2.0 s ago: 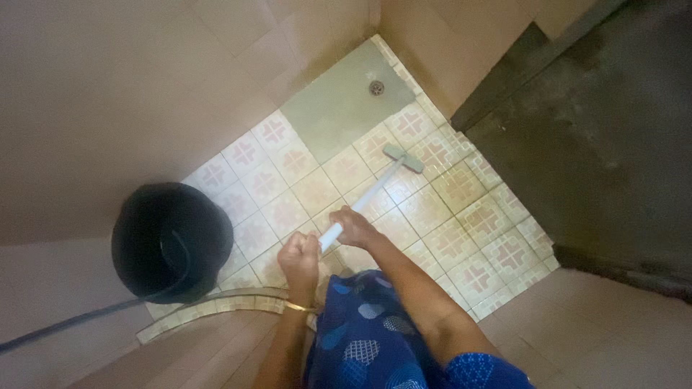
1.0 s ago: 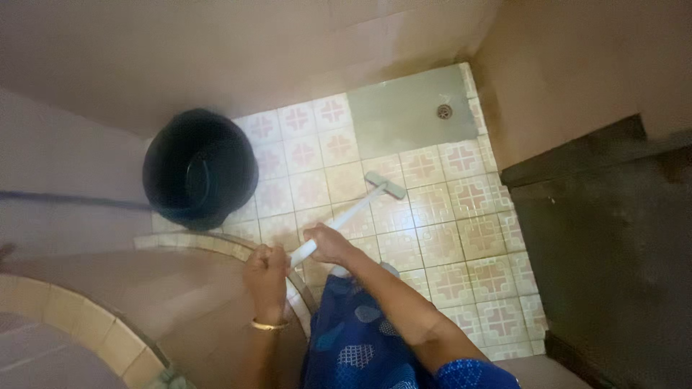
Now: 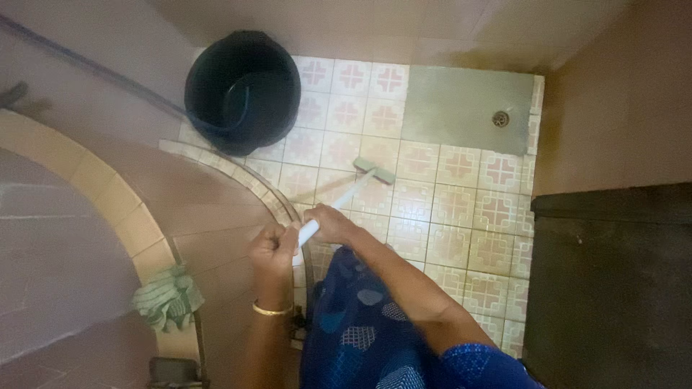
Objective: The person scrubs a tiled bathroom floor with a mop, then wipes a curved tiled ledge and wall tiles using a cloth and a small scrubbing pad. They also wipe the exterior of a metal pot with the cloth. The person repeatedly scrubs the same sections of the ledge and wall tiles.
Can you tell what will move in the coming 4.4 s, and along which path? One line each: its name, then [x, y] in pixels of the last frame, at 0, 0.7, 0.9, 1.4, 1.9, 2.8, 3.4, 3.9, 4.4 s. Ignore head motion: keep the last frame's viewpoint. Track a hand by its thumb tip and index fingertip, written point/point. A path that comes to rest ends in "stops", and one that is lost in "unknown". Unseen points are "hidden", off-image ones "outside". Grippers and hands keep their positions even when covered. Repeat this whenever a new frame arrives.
white-handled floor mop: [342, 201] [342, 154] [329, 144] [338, 122] [351, 83] [329, 54] [297, 36] [306, 41] [243, 22]
left hand: [293, 227]/[288, 247] [304, 184]/[305, 203] [277, 151]/[280, 170] [278, 138]/[283, 144] [287, 76]/[286, 88] [255, 46]/[252, 60] [225, 20]/[222, 33] [240, 41]/[234, 53] [165, 15]/[159, 26]
right hand: [306, 234]/[311, 228] [322, 189]/[326, 185] [302, 171]/[304, 168] [309, 154]/[308, 151] [312, 115]/[315, 109] [291, 86]/[291, 77] [267, 72]/[265, 65] [279, 77]/[278, 74] [224, 74]/[220, 67]

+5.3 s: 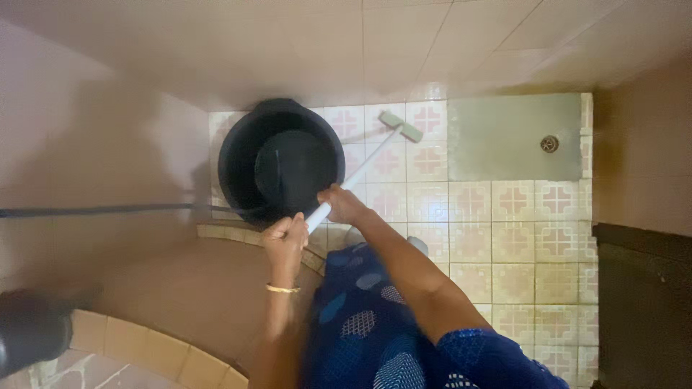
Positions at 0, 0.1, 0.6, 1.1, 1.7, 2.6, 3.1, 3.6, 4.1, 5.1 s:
white-handled floor mop: [356, 176] [350, 179] [342, 197] [392, 210] [426, 225] [482, 254] [515, 264] [550, 251] [577, 264] [629, 234]
left hand: [301, 215]/[302, 237] [292, 216]/[294, 236] [289, 247]/[294, 260] [347, 250]/[353, 271] [395, 282]/[402, 296] [445, 280]/[438, 305] [486, 286]/[482, 304] [515, 264]/[505, 280] [578, 265]/[558, 285] [657, 216]/[633, 231]
right hand: [324, 207]/[326, 206] [317, 213]/[318, 210] [313, 235]/[312, 231] [356, 244]/[357, 238] [389, 254]/[392, 252] [419, 259]/[423, 256] [445, 263]/[449, 263] [480, 247]/[483, 247] [502, 247]/[506, 246] [545, 205]/[549, 205]

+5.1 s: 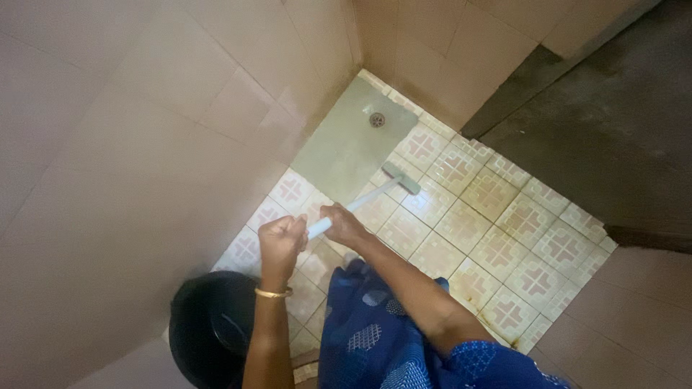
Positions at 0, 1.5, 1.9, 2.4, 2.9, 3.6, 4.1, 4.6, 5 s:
white-handled floor mop: [357, 204] [354, 81] [353, 53] [354, 32] [366, 46] [368, 50] [366, 21] stops
left hand: [305, 216]/[302, 239] [338, 21]/[331, 13] outside outside outside [319, 55]/[321, 55] [291, 131]/[292, 130] [268, 230]/[266, 228] [254, 319]/[255, 313]
right hand: [322, 223]/[324, 221] [337, 60]/[346, 52] [352, 26]/[348, 16] outside outside outside [302, 74]/[297, 48] [242, 185]/[224, 173] [220, 297]/[196, 299]

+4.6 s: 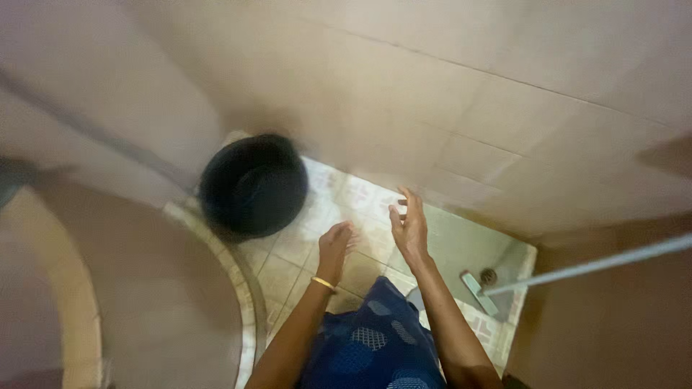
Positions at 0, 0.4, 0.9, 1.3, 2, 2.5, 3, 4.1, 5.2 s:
small dark scrubbing pad: hidden outside outside outside outside outside outside [43, 311] [27, 295]
left hand: [350, 230]/[352, 225] [267, 235]/[272, 231] [185, 264]/[189, 258] [137, 319]/[139, 313] outside outside outside [49, 342]/[20, 340] [64, 324]/[56, 329]
right hand: [391, 207]/[400, 187] [283, 206]/[279, 186] [178, 239]/[158, 228] [115, 308]/[93, 305] outside outside outside [70, 329]/[30, 320] [42, 302]/[19, 293]

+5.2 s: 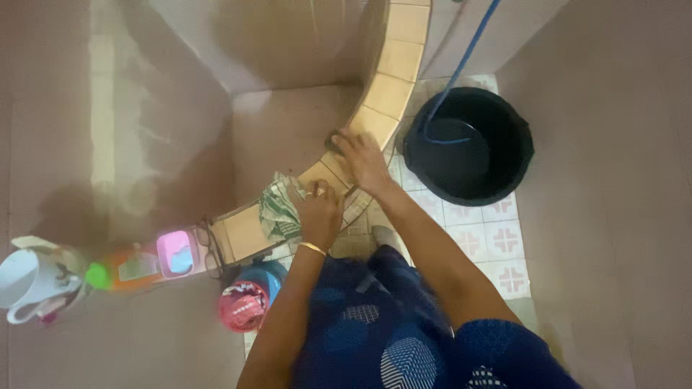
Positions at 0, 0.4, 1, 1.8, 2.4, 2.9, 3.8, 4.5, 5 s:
small dark scrubbing pad: [336, 143] [341, 128] [376, 108] [369, 106] [369, 108] [390, 90] [375, 94] [394, 75] [394, 34]
left hand: [341, 197]/[331, 192] [349, 187]/[326, 170] [365, 179]/[338, 154] [378, 170]/[347, 145] [378, 162]/[349, 141] [383, 162]/[365, 134] [396, 134]/[372, 113] [404, 125]/[372, 106] [409, 114]/[379, 87]
right hand: [340, 160]/[336, 138] [341, 148]/[338, 126] [379, 128]/[376, 102] [374, 129]/[366, 106] [378, 128]/[370, 107] [392, 111]/[391, 86] [380, 112]/[374, 91] [401, 94]/[393, 75] [391, 55]/[386, 33]

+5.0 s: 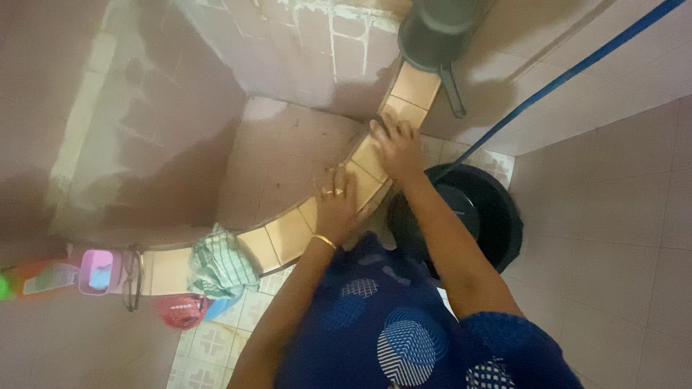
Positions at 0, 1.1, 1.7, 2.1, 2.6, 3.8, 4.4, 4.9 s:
small dark scrubbing pad: [381, 126] [390, 97] [391, 129] [397, 80] [407, 120] [390, 138] [393, 101] [375, 149]
left hand: [371, 207]/[350, 172] [380, 195]/[351, 171] [380, 195]/[359, 163] [379, 196]/[367, 166] [380, 197]/[366, 165] [380, 196]/[365, 166] [378, 193]/[364, 164] [374, 194]/[359, 165]
right hand: [373, 144]/[373, 122] [387, 112]/[388, 91] [389, 144]/[390, 123] [392, 98]/[395, 75] [403, 137]/[408, 114] [387, 157]/[389, 133] [391, 122]/[395, 98] [375, 168]/[375, 145]

